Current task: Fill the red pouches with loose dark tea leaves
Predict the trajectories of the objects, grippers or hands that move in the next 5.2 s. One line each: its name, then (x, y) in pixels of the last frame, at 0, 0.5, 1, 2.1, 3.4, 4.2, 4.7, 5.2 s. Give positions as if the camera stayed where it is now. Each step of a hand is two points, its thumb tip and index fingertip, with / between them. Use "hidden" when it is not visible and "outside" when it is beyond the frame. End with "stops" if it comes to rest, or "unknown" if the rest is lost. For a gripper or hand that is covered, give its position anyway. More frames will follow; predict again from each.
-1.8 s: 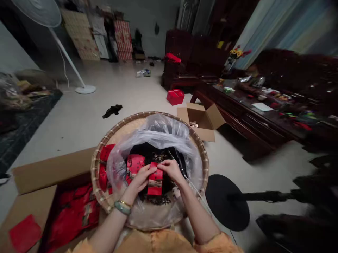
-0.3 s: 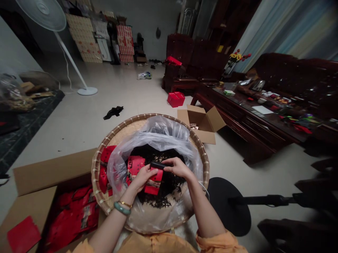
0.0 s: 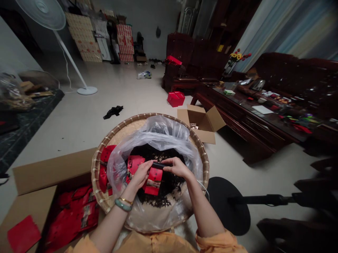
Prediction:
red tea pouch: (154, 181) (153, 181) (153, 184) (153, 183) (153, 181) (132, 174) hidden hidden
black handheld heat sealer: (162, 166) (161, 166) (160, 165) (160, 165) (167, 158) (172, 157) (167, 165) (166, 170)
left hand: (154, 161)/(158, 161) (154, 161)/(157, 161) (155, 162)/(158, 162) (155, 162)/(158, 163) (158, 167)/(157, 165) (131, 159)/(143, 160) (138, 171)/(135, 160) (135, 170)/(137, 166)
right hand: (164, 169)/(159, 164) (163, 169)/(159, 164) (153, 165)/(159, 165) (153, 165)/(158, 166) (160, 168)/(164, 164) (171, 160)/(170, 163) (168, 169)/(169, 167) (168, 176)/(170, 168)

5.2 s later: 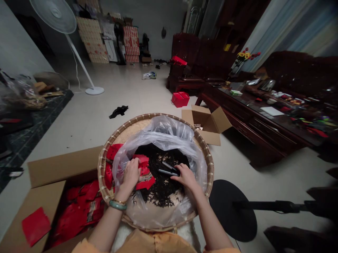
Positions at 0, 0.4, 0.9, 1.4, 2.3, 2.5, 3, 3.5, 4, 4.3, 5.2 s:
red tea pouch: (143, 167) (145, 167) (154, 171) (156, 172) (156, 169) (156, 168) (159, 172) (153, 167) stops
handful of dark tea leaves: hidden hidden hidden hidden hidden hidden hidden hidden hidden (178, 156) (177, 163)
left hand: (139, 168)/(141, 165) (152, 166)/(152, 162) (155, 166)/(154, 170) (158, 166)/(159, 169) (151, 160)/(156, 161) (155, 168)/(152, 154) (155, 178)/(161, 164) (154, 172)/(154, 161) (155, 170)/(152, 160) stops
right hand: (172, 177)/(174, 168) (157, 165)/(151, 158) (161, 163)/(158, 153) (163, 163)/(161, 157) (165, 166)/(156, 166) (166, 163)/(156, 167) (165, 165)/(156, 170) (181, 159)/(177, 158) (175, 166)/(178, 155) (169, 166)/(174, 153) (178, 158)/(177, 155)

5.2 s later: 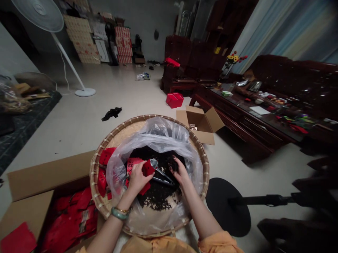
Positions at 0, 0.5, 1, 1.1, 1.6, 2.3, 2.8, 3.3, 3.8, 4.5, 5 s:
red tea pouch: (148, 169) (149, 169) (154, 169) stops
handful of dark tea leaves: (173, 165) (173, 164) (171, 158) (169, 158) (164, 160) (161, 161) (158, 162) (156, 164) (155, 166) hidden hidden
left hand: (152, 172)/(147, 162) (152, 173)/(148, 163) (156, 173)/(154, 162) (157, 173)/(155, 162) (158, 172)/(154, 160) (159, 172)/(155, 161) (160, 171)/(154, 160) (158, 170)/(153, 160) (156, 171)/(152, 160) (157, 170)/(154, 163) (154, 170)/(155, 162)
right hand: (174, 159)/(173, 156) (176, 158)/(174, 156) (176, 151)/(173, 150) (176, 150)/(171, 149) (169, 157)/(163, 151) (164, 159)/(164, 152) (162, 161)/(162, 154) (173, 157)/(171, 153) (156, 171)/(154, 161) (167, 156)/(164, 156) (160, 165)/(157, 161)

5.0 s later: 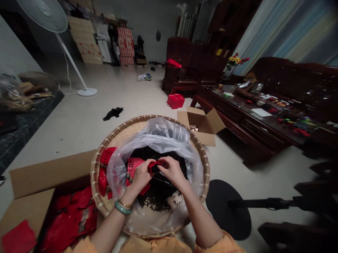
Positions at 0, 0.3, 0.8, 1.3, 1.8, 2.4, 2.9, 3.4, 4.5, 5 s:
red tea pouch: (154, 167) (153, 170) (155, 169) (151, 169) (157, 180) (154, 183) (156, 181) (156, 183) (154, 174) (154, 174)
left hand: (155, 170)/(156, 162) (156, 171)/(157, 163) (152, 173)/(158, 164) (154, 170)/(155, 161) (162, 173)/(161, 168) (156, 166)/(156, 170) (154, 164)/(155, 168) (160, 170)/(160, 169) (158, 178)/(159, 167) (160, 177)/(158, 167)
right hand: (160, 166)/(158, 161) (165, 164)/(161, 162) (160, 170)/(160, 169) (172, 162)/(171, 164) (161, 170)/(161, 171) (160, 174)/(163, 177) (159, 168)/(162, 167) (159, 168)/(161, 168) (160, 176)/(158, 172) (159, 169)/(159, 169)

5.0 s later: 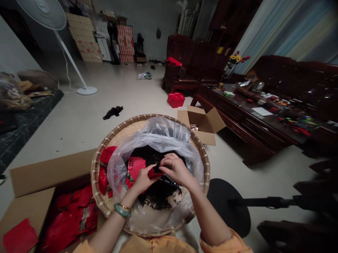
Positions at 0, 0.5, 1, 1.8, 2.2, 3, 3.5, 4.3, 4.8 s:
black handheld heat sealer: (167, 181) (167, 181) (167, 181) (167, 181) (163, 177) (161, 166) (159, 165) stops
red tea pouch: (154, 173) (154, 172) (157, 175) (156, 180) (149, 172) (153, 181) stops
left hand: (160, 177)/(158, 166) (161, 175)/(157, 168) (164, 181)/(161, 171) (163, 174)/(162, 169) (155, 169)/(155, 165) (163, 178)/(161, 173) (164, 177)/(161, 173) (154, 160)/(158, 161) (154, 159)/(157, 161)
right hand: (159, 168)/(159, 168) (172, 161)/(170, 156) (157, 171)/(158, 168) (160, 163)/(159, 165) (161, 184)/(161, 170) (163, 174)/(160, 165) (162, 171)/(160, 165) (161, 169)/(159, 163) (160, 169)/(157, 163)

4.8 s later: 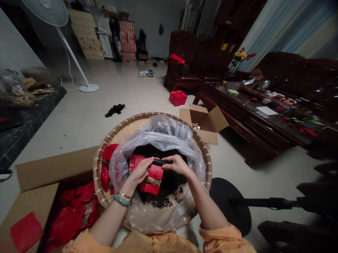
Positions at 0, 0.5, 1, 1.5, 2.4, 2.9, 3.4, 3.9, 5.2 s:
black handheld heat sealer: (161, 162) (161, 163) (161, 162) (161, 162) (169, 163) (175, 169) stops
red tea pouch: (153, 179) (153, 179) (153, 179) (154, 179) (152, 179) (153, 180) (86, 167) hidden hidden
red tea pouch: hidden hidden hidden hidden (137, 164) (137, 164) (137, 164) (143, 174) (154, 174)
left hand: (156, 158)/(159, 159) (156, 158)/(160, 159) (155, 158)/(158, 160) (154, 159)/(156, 159) (158, 163)/(157, 164) (154, 159)/(157, 164) (141, 170)/(139, 159) (139, 167)/(141, 157) (158, 168)/(157, 168)
right hand: (162, 168)/(159, 161) (162, 167)/(160, 161) (162, 167)/(159, 161) (161, 167)/(158, 160) (168, 162)/(168, 158) (160, 164)/(160, 166) (147, 152)/(144, 144) (158, 173)/(153, 171) (160, 165)/(157, 159)

